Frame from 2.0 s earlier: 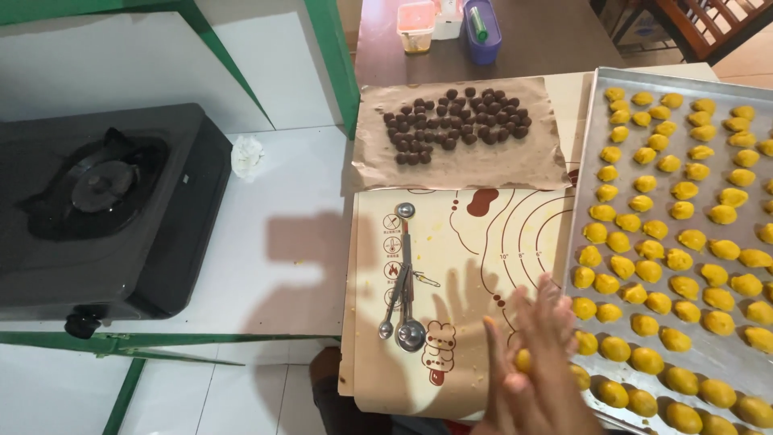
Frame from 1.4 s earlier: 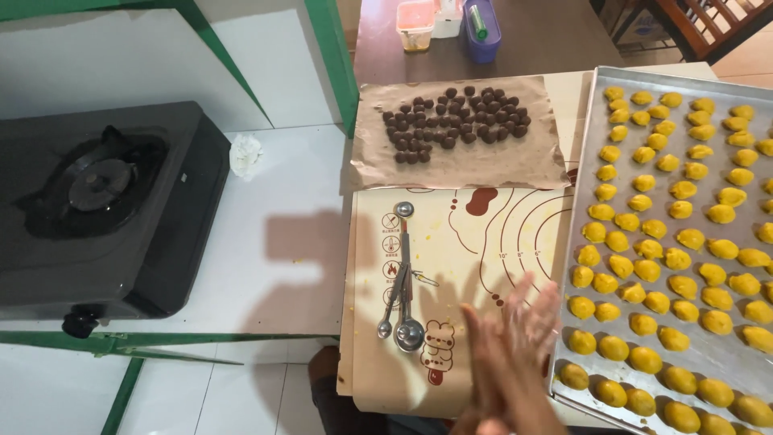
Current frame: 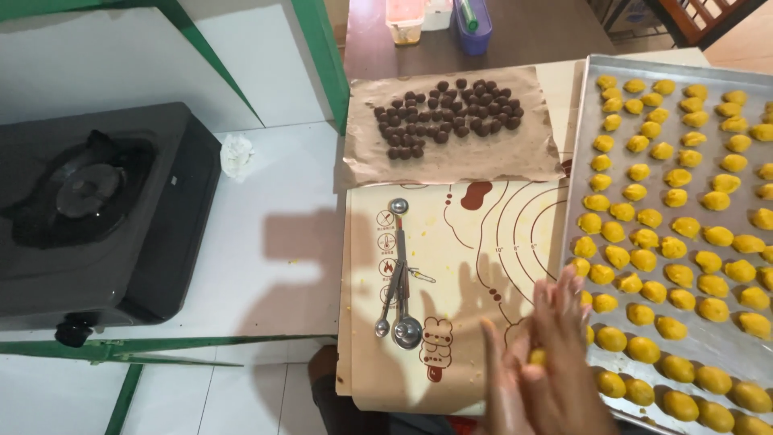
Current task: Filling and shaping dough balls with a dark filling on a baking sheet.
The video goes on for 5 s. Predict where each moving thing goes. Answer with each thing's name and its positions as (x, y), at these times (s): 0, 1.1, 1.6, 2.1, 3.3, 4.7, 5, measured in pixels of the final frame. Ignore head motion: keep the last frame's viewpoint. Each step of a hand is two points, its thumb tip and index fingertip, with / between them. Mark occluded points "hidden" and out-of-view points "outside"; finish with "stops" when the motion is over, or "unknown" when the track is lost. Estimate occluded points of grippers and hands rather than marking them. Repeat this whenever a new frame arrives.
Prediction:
yellow dough ball: (537, 358) (503, 373) (551, 359) (530, 375) (558, 374) stops
left hand: (483, 324)/(555, 295) (428, 307)/(494, 255) (474, 356)/(543, 292) (461, 356)/(495, 266) (544, 371)/(551, 363) (549, 376)/(552, 362) (560, 387)/(555, 371)
right hand: (541, 405)/(544, 304) outside/(512, 339) (599, 407)/(524, 307) (555, 386)/(507, 319) (574, 357)/(511, 326) (579, 367)/(530, 329) (578, 370)/(527, 330)

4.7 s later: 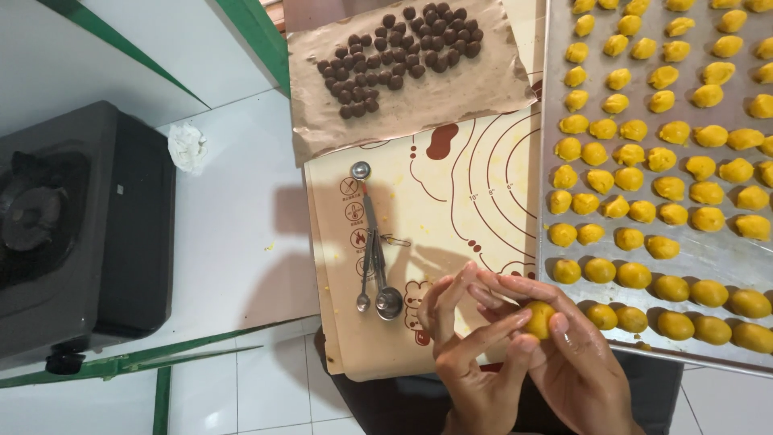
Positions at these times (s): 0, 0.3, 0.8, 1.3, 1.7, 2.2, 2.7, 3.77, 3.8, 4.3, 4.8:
yellow dough ball: (539, 320) (539, 321) (530, 328) (542, 357) (546, 345) (484, 338) (476, 327) hidden hidden (487, 337) (495, 346)
left hand: (525, 327)/(527, 312) (539, 336)/(532, 319) (519, 327)/(525, 306) (531, 345)/(541, 340) (543, 350)/(546, 337) (436, 310)/(472, 238) (412, 282)/(455, 219) (448, 275)/(514, 220) (440, 270)/(510, 215) (443, 293)/(504, 240) (413, 320)/(484, 245)
right hand: (555, 314)/(502, 279) (553, 317)/(500, 281) (548, 325)/(500, 283) (556, 349)/(503, 287) (564, 339)/(511, 291) (489, 354)/(468, 290) (445, 387)/(442, 299) (503, 390)/(486, 278) (499, 410)/(477, 291) (512, 398)/(476, 275) (525, 370)/(501, 278)

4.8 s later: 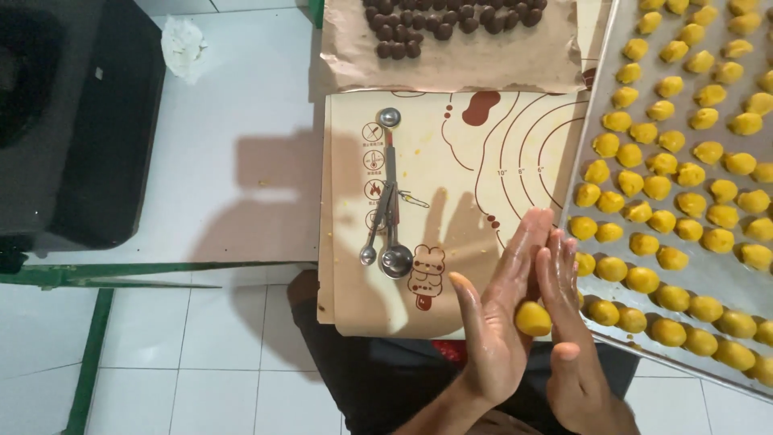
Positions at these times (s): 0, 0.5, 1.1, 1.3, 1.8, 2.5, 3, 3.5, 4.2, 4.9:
yellow dough ball: (533, 319) (536, 311) (539, 303) (538, 300) (538, 293) (536, 283) (569, 295) (684, 327) (706, 333) (582, 291)
left hand: (451, 278)/(534, 216) (438, 258)/(503, 191) (464, 250)/(542, 196) (481, 245)/(556, 200) (467, 210)/(545, 164) (469, 223)/(558, 177) (510, 230)/(602, 198) (638, 229)/(729, 219) (643, 273)/(727, 281) (544, 212)/(649, 195)
right hand: (569, 347)/(545, 254) (506, 397)/(495, 288) (532, 350)/(543, 255) (539, 340)/(530, 231) (502, 337)/(500, 235) (500, 322)/(518, 228) (526, 355)/(547, 257) (654, 368)/(687, 271) (715, 322)/(749, 240) (542, 357)/(553, 250)

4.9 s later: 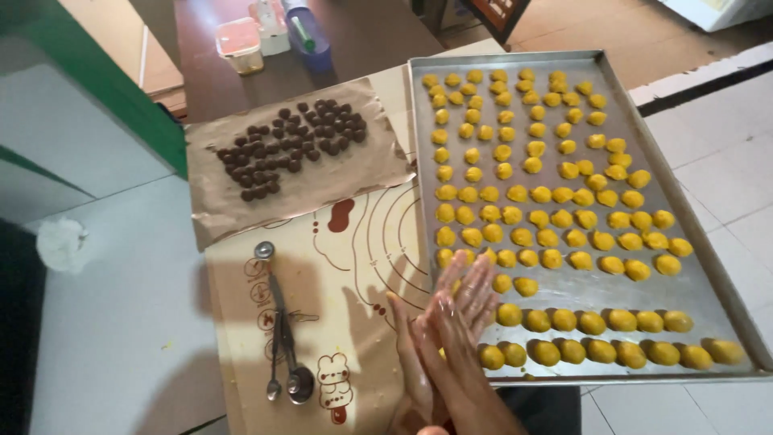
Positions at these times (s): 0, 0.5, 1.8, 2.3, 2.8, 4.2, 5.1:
yellow dough ball: (442, 353) hidden (403, 394) hidden hidden (410, 347) (415, 352)
left hand: (391, 296)/(466, 252) (340, 331)/(407, 273) (338, 345)/(405, 284) (359, 318)/(421, 258) (420, 336)/(398, 309) (331, 302)/(403, 252) (384, 305)/(450, 267)
right hand: (422, 432)/(413, 324) outside/(369, 331) (393, 407)/(382, 374) outside/(390, 334) outside/(386, 343) (389, 412)/(385, 322) (404, 351)/(402, 272)

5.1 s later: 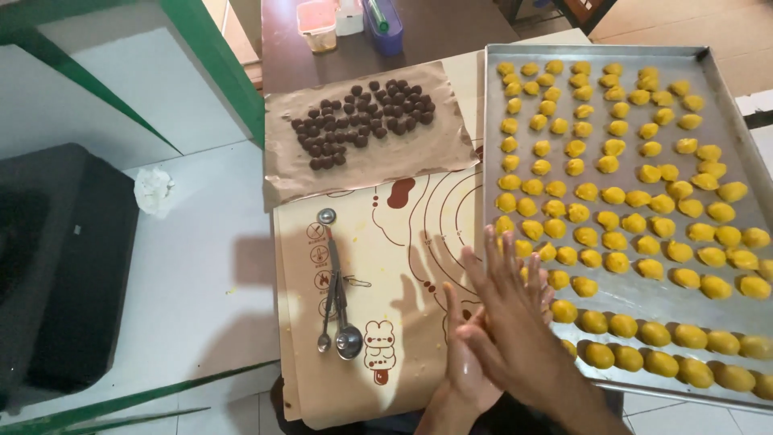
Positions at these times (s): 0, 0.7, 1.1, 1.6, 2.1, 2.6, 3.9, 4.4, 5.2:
yellow dough ball: (470, 331) (474, 336) (469, 326) (530, 330) (704, 329) outside outside stops
yellow dough ball: (585, 286) (585, 286) (585, 286) (585, 286) (585, 286) (585, 286) (585, 286) (559, 270) (593, 270)
left hand: (442, 283)/(512, 256) (442, 274)/(501, 257) (429, 271)/(487, 246) (500, 261)/(561, 257) (719, 342)/(710, 309) outside outside (509, 258)/(525, 242) (485, 269)/(507, 256)
right hand: (460, 327)/(467, 253) (480, 359)/(465, 312) (474, 356)/(470, 303) (529, 346)/(526, 310) (711, 348)/(720, 307) outside outside (562, 291)/(557, 259) (593, 288)/(591, 258)

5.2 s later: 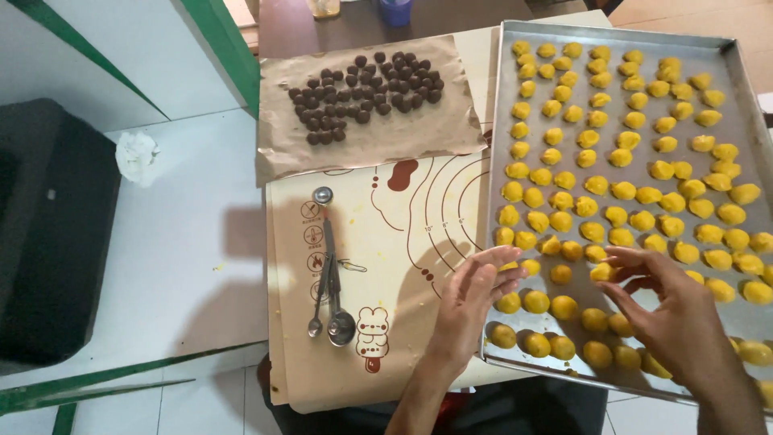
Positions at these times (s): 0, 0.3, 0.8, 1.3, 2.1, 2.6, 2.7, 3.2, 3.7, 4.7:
yellow dough ball: (601, 272) (592, 293) (556, 305) (530, 318) (490, 318) (481, 328) (478, 339) (455, 350) (453, 355) (442, 350)
left hand: (494, 267)/(517, 254) (587, 290)/(591, 264) (563, 308)/(567, 279) (506, 300)/(544, 282) (424, 289)/(498, 257) (416, 309)/(479, 266) (412, 309)/(473, 263) (393, 316)/(455, 266) (388, 323)/(447, 273) (380, 320)/(440, 272)
right hand: (600, 291)/(601, 259) (602, 303)/(587, 283) (563, 316)/(551, 301) (542, 320)/(529, 305) (508, 344)/(503, 302) (493, 350)/(487, 322) (492, 357)/(483, 332) (484, 388)/(464, 357) (475, 394)/(455, 354) (481, 396)/(455, 360)

